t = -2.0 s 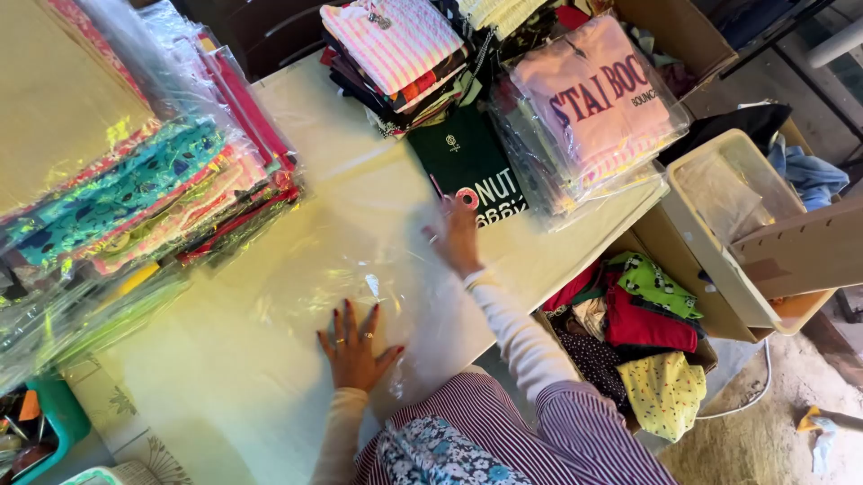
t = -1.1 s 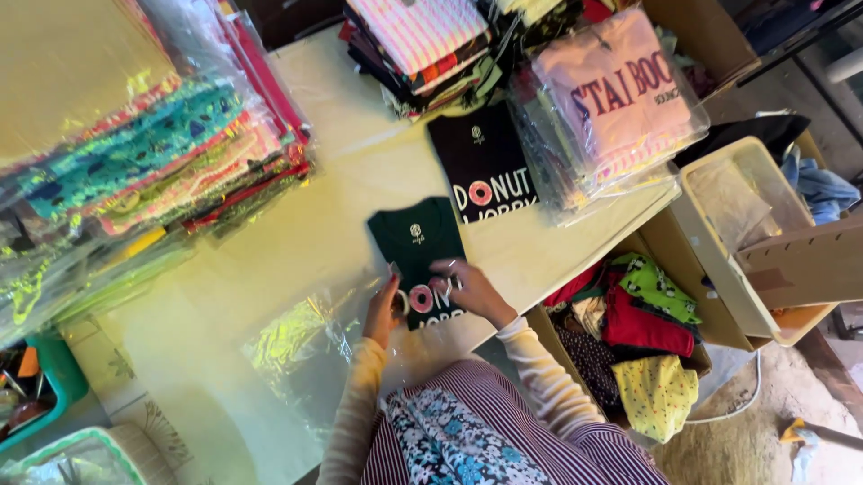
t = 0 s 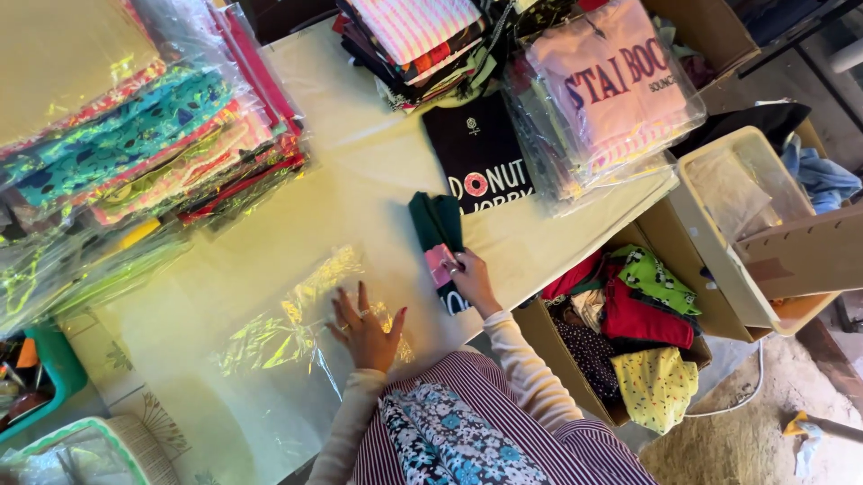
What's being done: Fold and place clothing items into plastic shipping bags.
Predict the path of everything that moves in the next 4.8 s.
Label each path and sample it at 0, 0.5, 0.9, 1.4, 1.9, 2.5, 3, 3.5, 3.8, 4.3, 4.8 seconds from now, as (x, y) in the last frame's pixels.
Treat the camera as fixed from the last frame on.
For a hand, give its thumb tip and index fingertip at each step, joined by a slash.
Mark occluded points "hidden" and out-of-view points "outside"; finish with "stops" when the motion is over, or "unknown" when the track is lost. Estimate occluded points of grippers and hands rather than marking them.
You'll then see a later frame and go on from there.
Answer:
dark green donut-print T-shirt: (441, 251) (458, 247) (460, 253) (466, 251) (425, 263) (401, 298) (413, 302) (362, 308) (366, 284) (369, 279) (431, 250)
clear plastic bag: (313, 330) (310, 324) (317, 329) (326, 316) (328, 320) (318, 314) (326, 316) (338, 300) (361, 289) (368, 270) (421, 266)
left hand: (403, 310)/(369, 284) (369, 299)/(359, 289) (392, 302)/(393, 295) (417, 315)/(409, 279) (399, 295)/(396, 273) (361, 285)/(369, 265) (379, 293)/(387, 272) (421, 306)/(438, 285) (457, 332)/(472, 316) (370, 286)/(353, 261) (400, 324)/(412, 305)
right hand: (446, 262)/(451, 263) (471, 273)/(466, 261) (468, 276)/(465, 266) (472, 275)/(471, 268) (453, 299)/(441, 279) (441, 319)/(425, 310) (440, 317)/(434, 317) (419, 324)/(406, 313) (403, 292)/(397, 273) (387, 285)/(382, 269) (422, 256)/(417, 239)

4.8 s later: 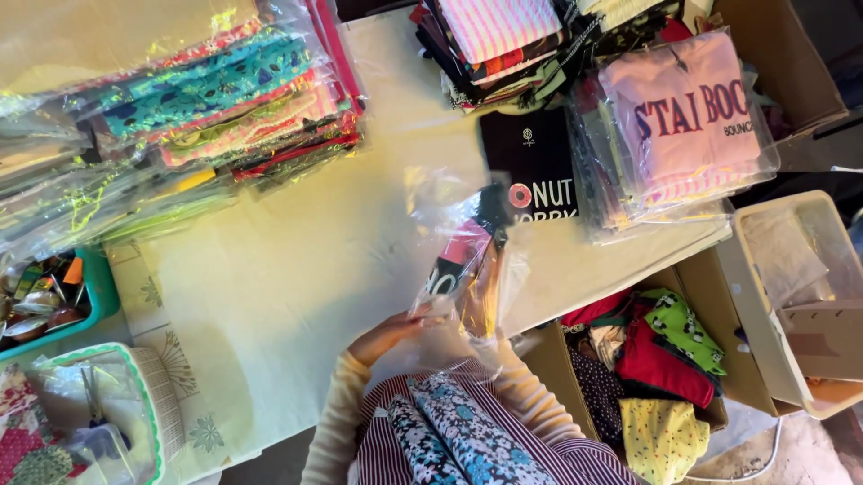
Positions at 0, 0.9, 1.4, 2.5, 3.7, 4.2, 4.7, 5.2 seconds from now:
dark green donut-print T-shirt: (465, 249) (416, 251) (428, 235) (417, 237) (418, 254) (414, 297) (403, 290) (402, 292)
clear plastic bag: (458, 263) (423, 255) (432, 243) (428, 250) (426, 259) (421, 290) (410, 285) (414, 283)
left hand: (420, 316)/(433, 300) (404, 314)/(403, 319) (438, 315)/(427, 303) (428, 336)/(423, 330) (356, 248)/(350, 247) (369, 250)/(338, 239) (344, 237)/(343, 241) (331, 246)/(337, 254)
right hand: (454, 254)/(451, 236) (446, 257)/(448, 234) (418, 272)/(422, 244) (423, 269)/(426, 231) (494, 288)/(487, 282) (463, 272)/(515, 241) (502, 248)/(499, 246) (495, 198)/(497, 205)

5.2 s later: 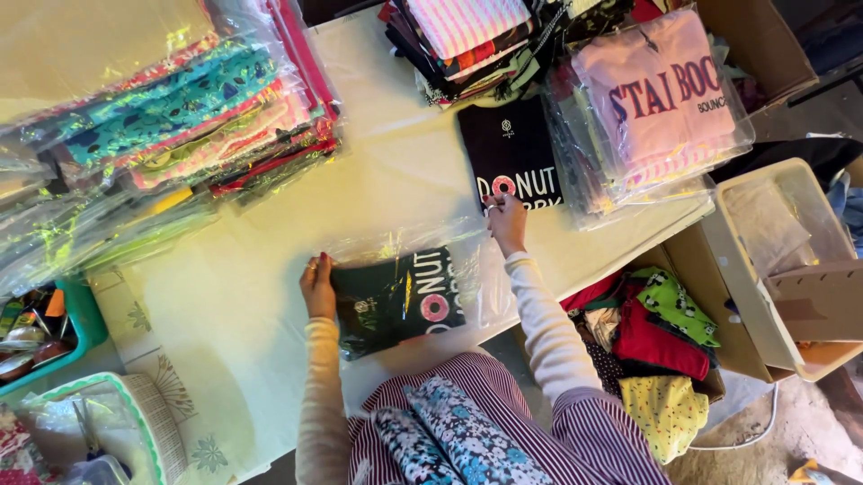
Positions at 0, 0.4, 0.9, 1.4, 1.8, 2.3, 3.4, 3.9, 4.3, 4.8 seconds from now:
dark green donut-print T-shirt: (398, 296) (400, 300) (399, 299) (383, 279) (393, 306) (400, 301) stops
clear plastic bag: (409, 287) (409, 284) (402, 291) (390, 264) (398, 286) (406, 285) (408, 284) (407, 281) (407, 285) (409, 294)
left hand: (322, 256)/(329, 263) (383, 278)/(366, 246) (342, 263)/(339, 256) (315, 286)/(318, 283) (317, 270)/(312, 259) (343, 272)/(338, 277) (351, 279)/(352, 261) (337, 279)/(333, 257) stops
right hand: (484, 195)/(486, 202) (417, 288)/(407, 254) (457, 238)/(457, 234) (485, 233)/(500, 230) (480, 227)/(483, 205) (454, 246)/(454, 244) (426, 246)/(416, 215) (448, 214)/(445, 208) (459, 237)/(443, 233) (456, 252)/(444, 238)

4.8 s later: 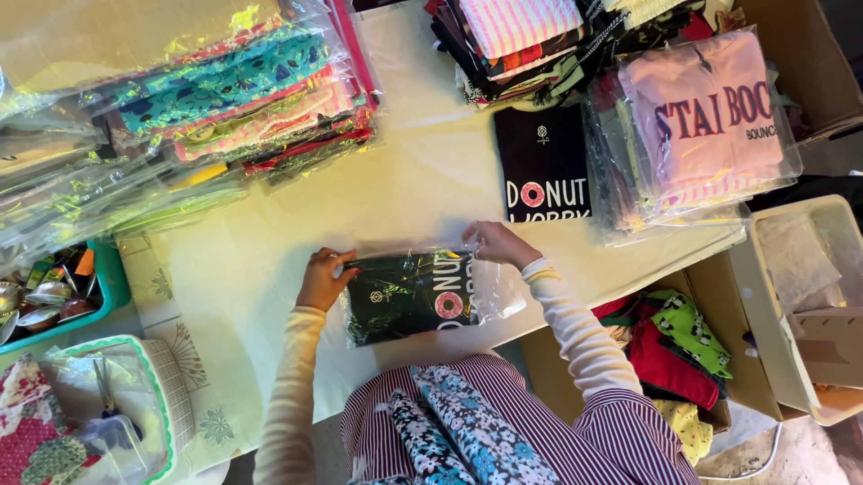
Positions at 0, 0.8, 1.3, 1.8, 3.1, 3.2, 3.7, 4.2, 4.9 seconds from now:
dark green donut-print T-shirt: (410, 294) (407, 290) (408, 291) (402, 301) (392, 302) (394, 299) (440, 221) (410, 254) (411, 258)
clear plastic bag: (423, 290) (415, 289) (418, 290) (412, 299) (403, 297) (406, 294) (442, 203) (411, 268) (411, 258)
left hand: (355, 272)/(352, 250) (402, 275)/(376, 239) (376, 276)/(350, 249) (357, 272)/(342, 265) (430, 267)/(425, 248) (431, 262)/(427, 247) (407, 227)/(422, 221) (383, 337)/(400, 316) (388, 292)/(379, 299)
right hand: (474, 252)/(464, 237) (462, 246)/(475, 216) (448, 272)/(460, 242) (473, 244)/(470, 240) (470, 315)/(466, 313) (463, 313)/(468, 302) (489, 233)/(485, 223) (455, 333)/(437, 324) (435, 322)/(430, 305)

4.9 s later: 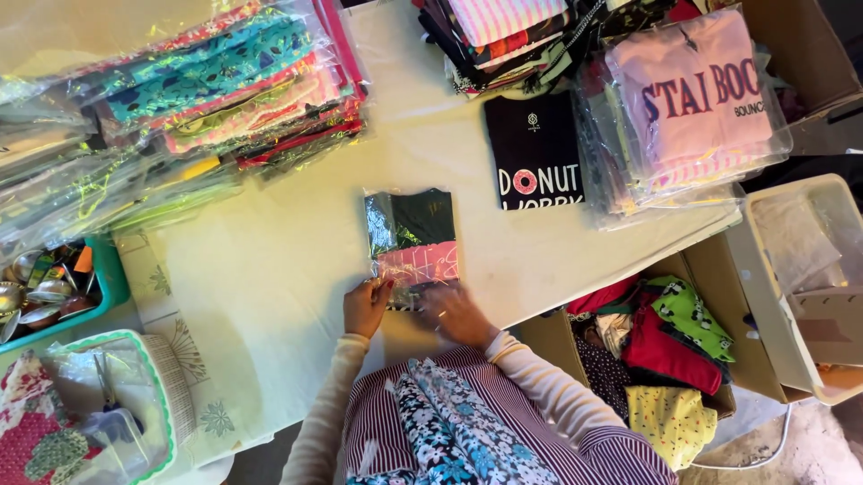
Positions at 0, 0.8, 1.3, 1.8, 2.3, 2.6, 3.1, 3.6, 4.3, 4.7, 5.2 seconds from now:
dark green donut-print T-shirt: (413, 249) (416, 253) (419, 250) (420, 284) (423, 268) (425, 266) (458, 242) (733, 85) (721, 83) stops
clear plastic bag: (413, 249) (416, 253) (419, 250) (420, 284) (423, 267) (425, 264) (458, 242) (733, 85) (721, 83) stops
left hand: (391, 284)/(382, 291) (380, 289)/(371, 294) (394, 277)/(393, 292) (353, 252)/(340, 221) (375, 251)/(366, 248) (372, 250)/(365, 252) (408, 213)/(398, 190) outside (684, 162)/(672, 100) (519, 252)/(500, 235) (497, 267)/(482, 257)
right hand: (438, 313)/(432, 295) (421, 329)/(414, 289) (414, 323)/(409, 291) (475, 256)/(471, 248) (467, 221)/(465, 219) (466, 213)/(471, 219) (518, 236)/(508, 224) (736, 131)/(736, 119) (762, 160)/(759, 172) (749, 264)/(774, 286) (778, 276)/(772, 285)

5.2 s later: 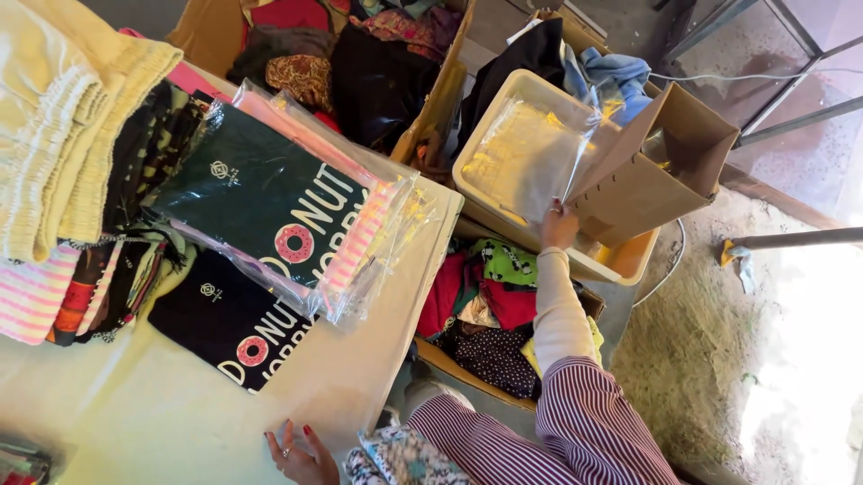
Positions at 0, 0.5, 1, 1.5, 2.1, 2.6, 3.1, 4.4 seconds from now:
clear plastic bag: (546, 155) (586, 147) outside outside outside outside outside outside
left hand: (307, 427)/(290, 425) (302, 440)/(279, 433) outside outside outside outside outside outside
right hand: (555, 200)/(558, 208) (627, 213)/(627, 210) outside outside outside/(181, 478) outside outside outside

